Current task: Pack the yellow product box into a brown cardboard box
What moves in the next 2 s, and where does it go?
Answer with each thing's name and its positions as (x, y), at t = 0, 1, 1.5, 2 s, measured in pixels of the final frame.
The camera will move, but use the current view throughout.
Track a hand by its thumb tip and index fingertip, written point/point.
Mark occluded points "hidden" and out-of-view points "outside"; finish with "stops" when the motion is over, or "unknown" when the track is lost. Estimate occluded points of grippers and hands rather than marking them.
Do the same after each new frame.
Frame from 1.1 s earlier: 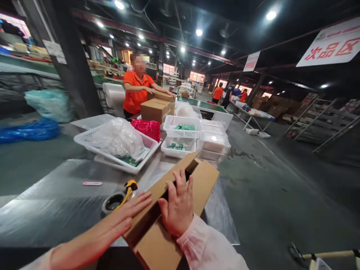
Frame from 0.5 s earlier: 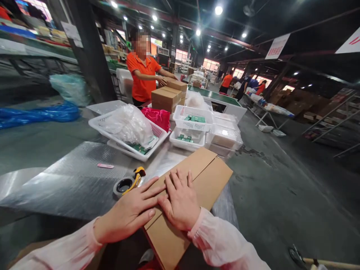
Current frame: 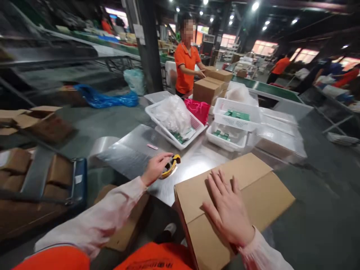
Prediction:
brown cardboard box: (231, 206) (225, 221) stops
yellow tape dispenser: (168, 166) (231, 205) (232, 204) (250, 197)
left hand: (170, 161)/(175, 159) (215, 219)/(226, 188) (217, 220)/(236, 197) (236, 212)/(251, 184)
right hand: (201, 200)/(205, 176) (247, 180)/(232, 171) (247, 186)/(249, 187) (270, 160)/(272, 168)

